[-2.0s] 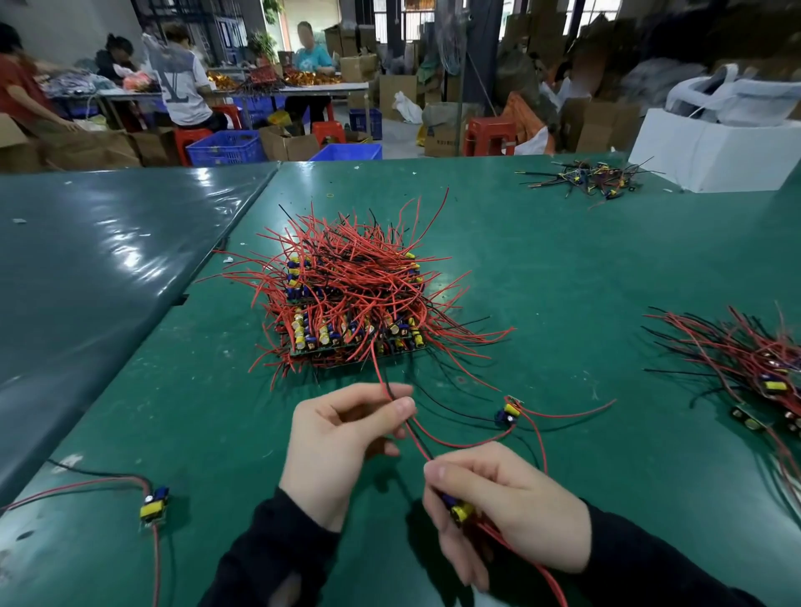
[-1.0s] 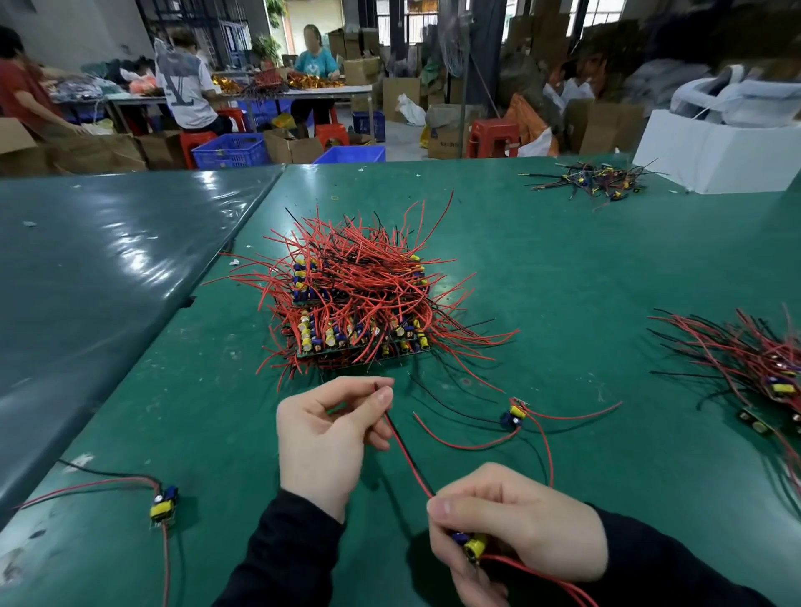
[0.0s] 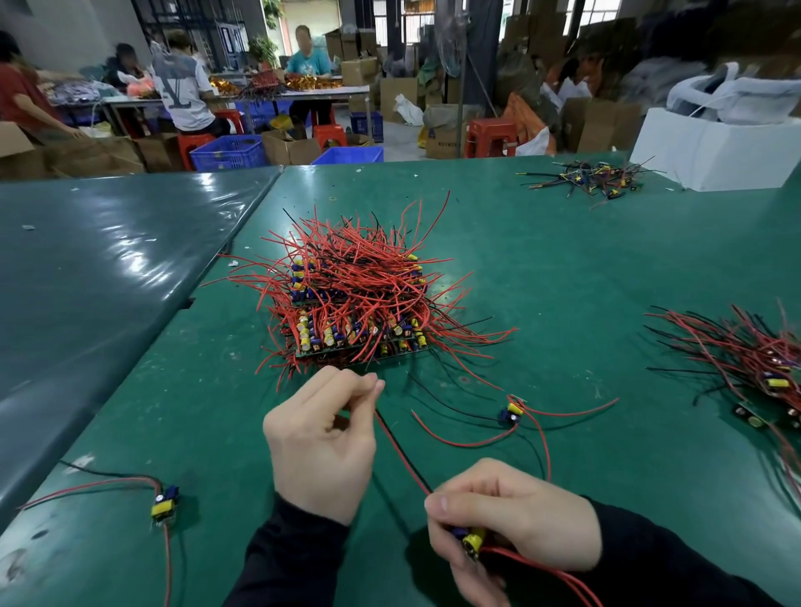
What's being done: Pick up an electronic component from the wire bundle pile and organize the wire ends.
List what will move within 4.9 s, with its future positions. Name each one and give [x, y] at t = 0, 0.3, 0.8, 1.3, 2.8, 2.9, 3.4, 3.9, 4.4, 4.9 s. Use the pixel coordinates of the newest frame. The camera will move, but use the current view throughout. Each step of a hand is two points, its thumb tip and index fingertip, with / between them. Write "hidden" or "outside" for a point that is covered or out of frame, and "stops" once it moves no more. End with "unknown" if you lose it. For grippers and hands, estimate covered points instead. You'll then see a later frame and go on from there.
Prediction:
small circuit board with red and black wires: [469, 538] [470, 528] [466, 496] [465, 580] [469, 428] [468, 428] [467, 428] [472, 412] [488, 395] [499, 378]
left hand: [372, 374]/[371, 398] [361, 370]/[360, 376] [450, 444]/[459, 442] [334, 361]/[346, 367] [490, 471]/[486, 466] [486, 475]/[485, 469] [471, 455]/[480, 469] [471, 448]/[484, 463] [472, 430]/[492, 449] [469, 445]/[486, 463]
right hand: [417, 490]/[449, 545] [421, 483]/[450, 536] [427, 451]/[445, 503] [405, 524]/[447, 592] [460, 409]/[428, 388] [461, 405]/[432, 382] [454, 413]/[436, 409] [476, 392]/[437, 406] [495, 379]/[453, 383] [478, 401]/[455, 403]

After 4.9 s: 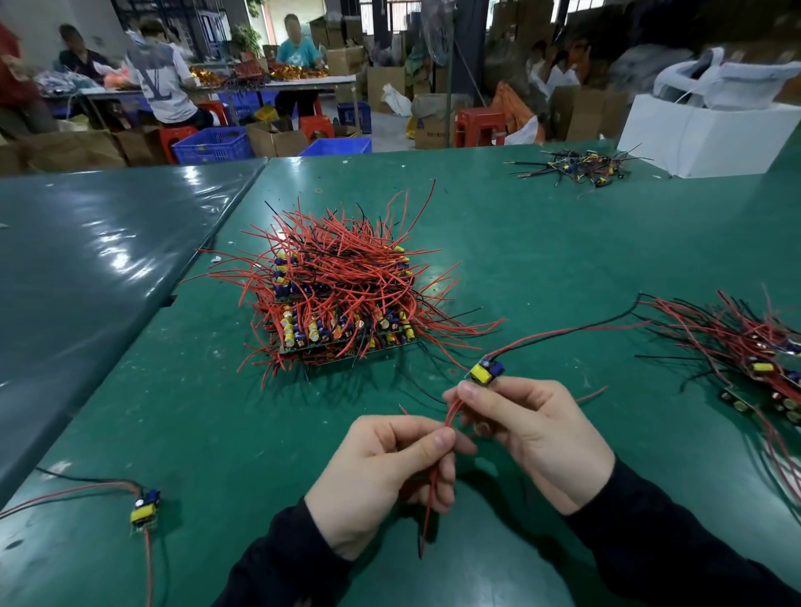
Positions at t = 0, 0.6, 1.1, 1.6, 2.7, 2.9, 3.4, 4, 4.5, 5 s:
small circuit board with red and black wires: [486, 370] [486, 371] [491, 367] [517, 348] [489, 371] [470, 391] [469, 391] [492, 370] [485, 377] [507, 361]
left hand: [456, 439]/[473, 457] [441, 439]/[455, 464] [417, 430]/[432, 455] [427, 441]/[437, 463] [445, 421]/[477, 445] [456, 442]/[468, 461] [436, 425]/[448, 445] [443, 445]/[450, 464] [432, 425]/[419, 461] [424, 422]/[407, 467]
right hand: [464, 395]/[442, 397] [466, 389]/[449, 407] [470, 386]/[450, 399] [491, 366]/[474, 376] [472, 401]/[449, 416] [449, 415]/[431, 427] [438, 394]/[430, 416] [481, 370]/[453, 400] [458, 377]/[444, 397] [501, 348]/[468, 377]

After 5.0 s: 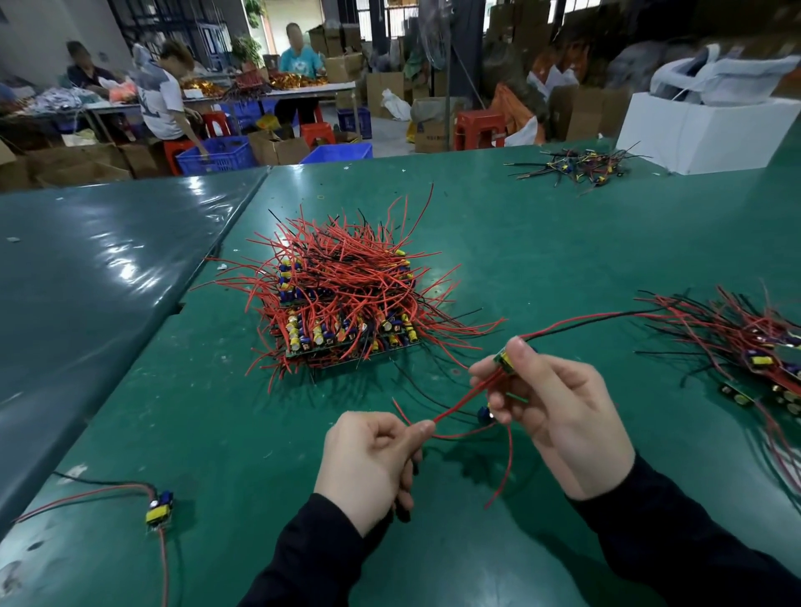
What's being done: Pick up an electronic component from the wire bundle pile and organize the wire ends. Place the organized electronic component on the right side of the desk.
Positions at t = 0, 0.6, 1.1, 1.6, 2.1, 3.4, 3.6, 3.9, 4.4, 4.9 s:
small circuit board with red and black wires: [508, 359] [539, 332] [547, 330] hidden hidden [705, 379] stops
small circuit board with red and black wires: [488, 414] [488, 414] [488, 414] [488, 414] [488, 414] [432, 397] [431, 404] [432, 413] [421, 414] [396, 390]
left hand: [430, 421]/[414, 465] [440, 414]/[415, 465] [472, 434]/[452, 482] unknown
right hand: [501, 346]/[471, 375] [510, 347]/[497, 345] [519, 344]/[511, 328] unknown

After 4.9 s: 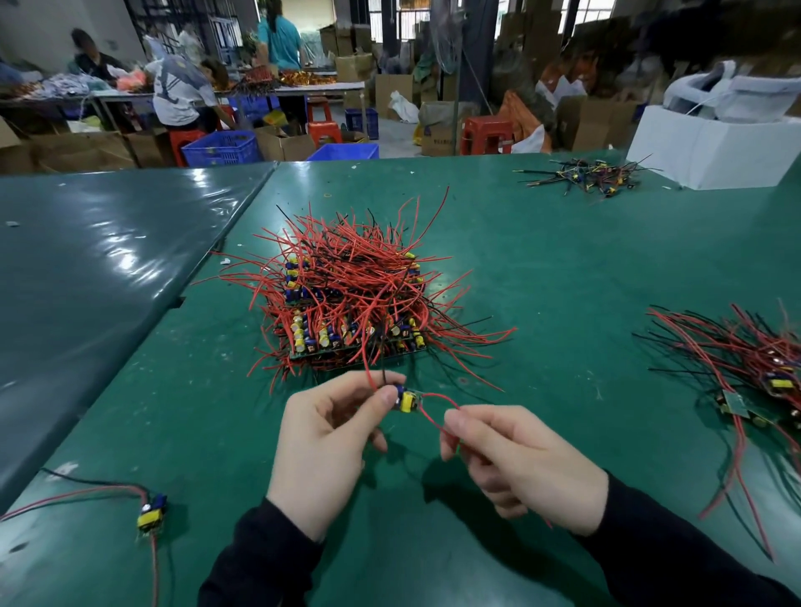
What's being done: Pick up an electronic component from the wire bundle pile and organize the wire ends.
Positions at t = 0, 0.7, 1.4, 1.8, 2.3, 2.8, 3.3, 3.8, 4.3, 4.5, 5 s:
small circuit board with red and black wires: [405, 399] [424, 422] [430, 424] [428, 432] [415, 420] [403, 412] [398, 409] [416, 422] [439, 426] stops
left hand: [392, 391]/[406, 385] [420, 403]/[431, 397] [426, 404]/[441, 399] [427, 410]/[440, 408] [411, 396]/[426, 399] [394, 390]/[412, 390] [389, 387]/[406, 388] [409, 401]/[424, 404] [429, 419]/[436, 420] [441, 421]/[439, 421] [425, 421]/[431, 412]
right hand: [442, 419]/[448, 461] [426, 439]/[431, 482] [447, 438]/[427, 469] [436, 464]/[420, 475] [418, 476]/[413, 490] [414, 507]/[387, 527] [422, 520]/[378, 526] [424, 516]/[390, 525] [433, 454]/[438, 477] [429, 443]/[429, 460] [423, 443]/[424, 458]

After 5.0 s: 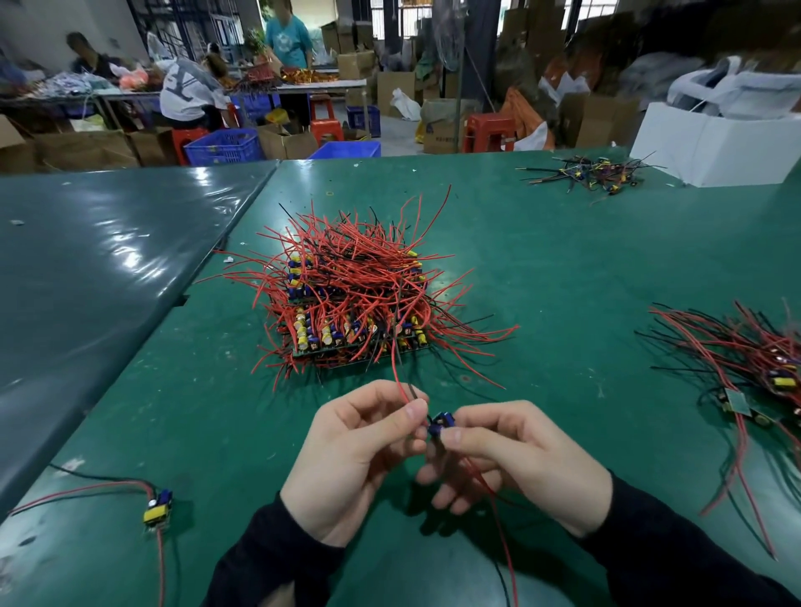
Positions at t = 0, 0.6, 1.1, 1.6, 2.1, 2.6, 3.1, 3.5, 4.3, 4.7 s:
small circuit board with red and black wires: [441, 427] [469, 485] [470, 482] [472, 475] [477, 471] [472, 484] [491, 489] [478, 487] [472, 507] [479, 460]
left hand: [427, 419]/[433, 410] [445, 454]/[448, 441] [440, 441]/[452, 411] [435, 418]/[442, 417] [416, 410]/[431, 399] [396, 387]/[407, 401] [375, 399]/[384, 385] [384, 386]/[382, 394] [353, 371]/[356, 374] [408, 397]/[410, 387]
right hand: [424, 441]/[426, 455] [442, 466]/[453, 479] [427, 448]/[441, 472] [430, 434]/[444, 475] [425, 443]/[449, 479] [432, 454]/[452, 493] [440, 457]/[466, 496] [425, 464]/[447, 503] [419, 485]/[446, 517] [430, 443]/[447, 471]

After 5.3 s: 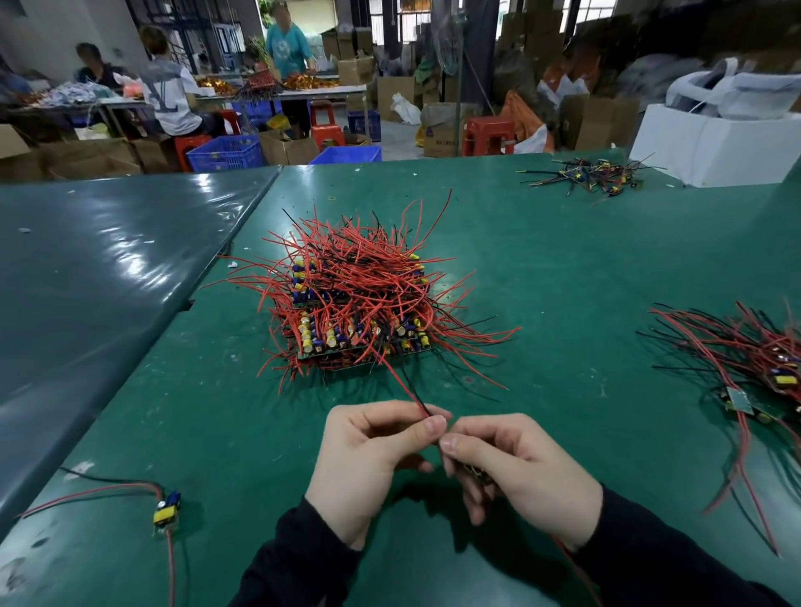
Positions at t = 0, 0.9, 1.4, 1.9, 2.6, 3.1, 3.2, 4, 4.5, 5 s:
small circuit board with red and black wires: [474, 471] [474, 480] [464, 480] [478, 408] [479, 404] [503, 377] [507, 379] [504, 383] [483, 414] [480, 410]
left hand: [447, 427]/[452, 424] [349, 366]/[361, 383] [331, 343]/[378, 354] [470, 448]/[475, 455] [451, 424]/[452, 452] [448, 431]/[461, 449] [454, 435]/[462, 459] [430, 435]/[431, 453] [460, 443]/[502, 471] [455, 438]/[464, 463]
right hand: [437, 434]/[453, 475] [428, 456]/[443, 494] [416, 461]/[412, 475] [474, 407]/[454, 381] [469, 420]/[457, 391] [484, 415]/[478, 354] [485, 415]/[480, 358] [487, 421]/[478, 363] [473, 455]/[446, 409] [464, 441]/[450, 403]

